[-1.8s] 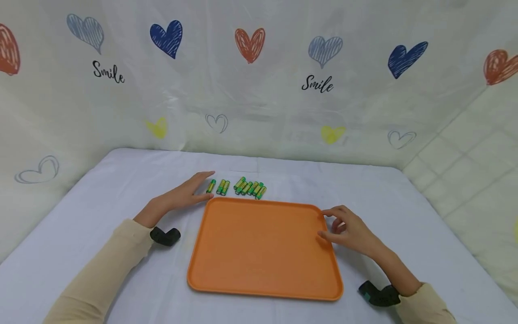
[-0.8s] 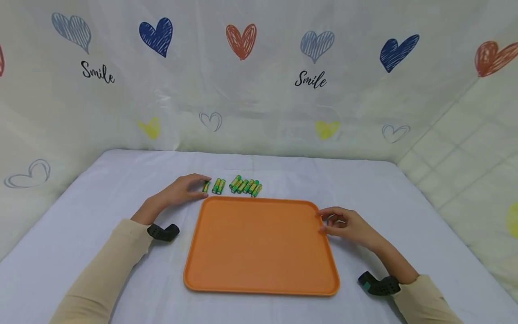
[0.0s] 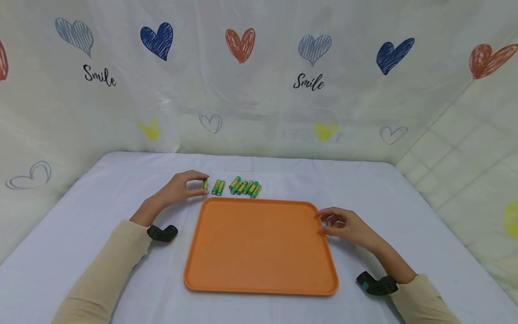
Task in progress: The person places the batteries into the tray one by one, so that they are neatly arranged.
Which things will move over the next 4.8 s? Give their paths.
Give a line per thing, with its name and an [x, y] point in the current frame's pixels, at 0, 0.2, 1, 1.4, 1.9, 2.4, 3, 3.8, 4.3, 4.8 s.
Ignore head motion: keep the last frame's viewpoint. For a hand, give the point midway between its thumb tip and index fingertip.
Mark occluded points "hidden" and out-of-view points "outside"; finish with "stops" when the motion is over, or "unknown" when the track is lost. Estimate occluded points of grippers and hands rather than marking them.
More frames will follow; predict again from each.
green and yellow battery: [206, 184] [206, 183] [218, 179] [227, 178] [238, 182] [250, 185] [264, 189] [280, 195] [287, 200] [295, 207]
left hand: [214, 186] [214, 185] [227, 182] [235, 183] [248, 185] [259, 188] [273, 193] [290, 199] [298, 204] [304, 211]

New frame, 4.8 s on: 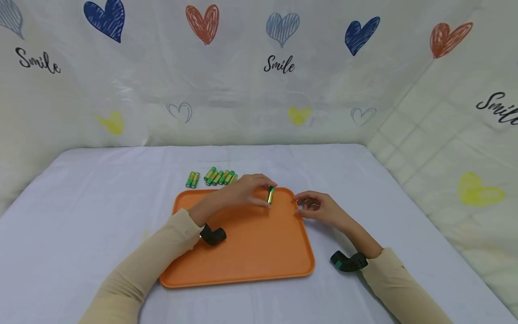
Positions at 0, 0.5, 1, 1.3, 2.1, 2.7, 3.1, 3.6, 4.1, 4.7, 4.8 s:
green and yellow battery: [270, 195] [279, 200] [287, 203] [289, 205] [294, 208] [291, 209] stops
left hand: [280, 198] [288, 203] [296, 206] [300, 208] [301, 209] [299, 205] [293, 204] [284, 197] [270, 189] [251, 180] [247, 180]

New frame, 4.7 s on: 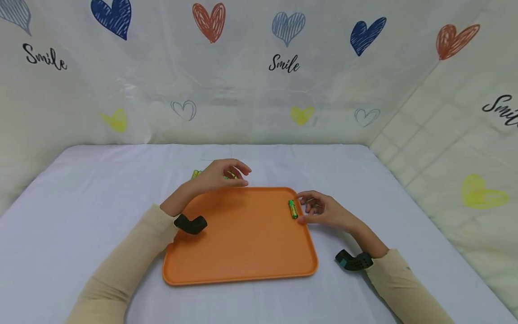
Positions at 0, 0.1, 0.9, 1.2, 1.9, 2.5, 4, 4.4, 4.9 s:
green and yellow battery: [195, 175] [195, 175] [195, 175] [195, 175] [195, 175] [193, 177] [203, 165] [213, 164] [226, 164]
left hand: [255, 179] [250, 179] [224, 164] [213, 161] [201, 174] [200, 178] [210, 166] [220, 165] [234, 165]

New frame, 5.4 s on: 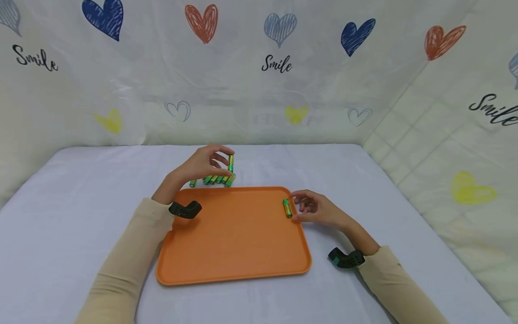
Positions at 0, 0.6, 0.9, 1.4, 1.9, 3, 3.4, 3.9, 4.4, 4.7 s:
green and yellow battery: [231, 164] [242, 169] [247, 172] [256, 178] [263, 192] [279, 206] [285, 207] stops
left hand: [240, 165] [250, 170] [256, 174] [263, 180] [271, 193] [288, 208] stops

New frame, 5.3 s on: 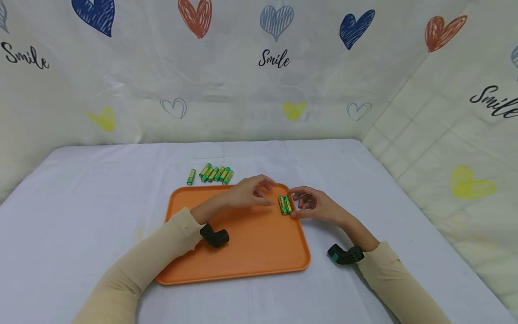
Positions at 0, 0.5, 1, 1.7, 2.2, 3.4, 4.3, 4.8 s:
green and yellow battery: [191, 177] [191, 177] [191, 177] [191, 177] [191, 177] [191, 177] [194, 169] [209, 169]
left hand: [282, 193] [270, 189] [258, 187] [234, 168] [212, 165] [200, 177] [202, 171] [217, 171]

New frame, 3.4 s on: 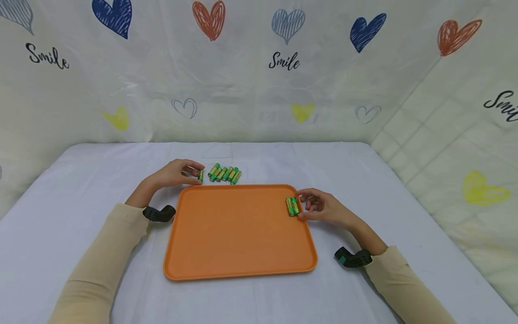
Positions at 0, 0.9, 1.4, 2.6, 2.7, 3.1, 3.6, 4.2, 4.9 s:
green and yellow battery: [201, 176] [204, 168] [218, 169] [258, 182] [261, 184] [269, 191] [280, 196] [286, 207] [289, 209]
left hand: [208, 176] [211, 170] [226, 171] [266, 183] [269, 185] [277, 192] [287, 197] [296, 209] [298, 210]

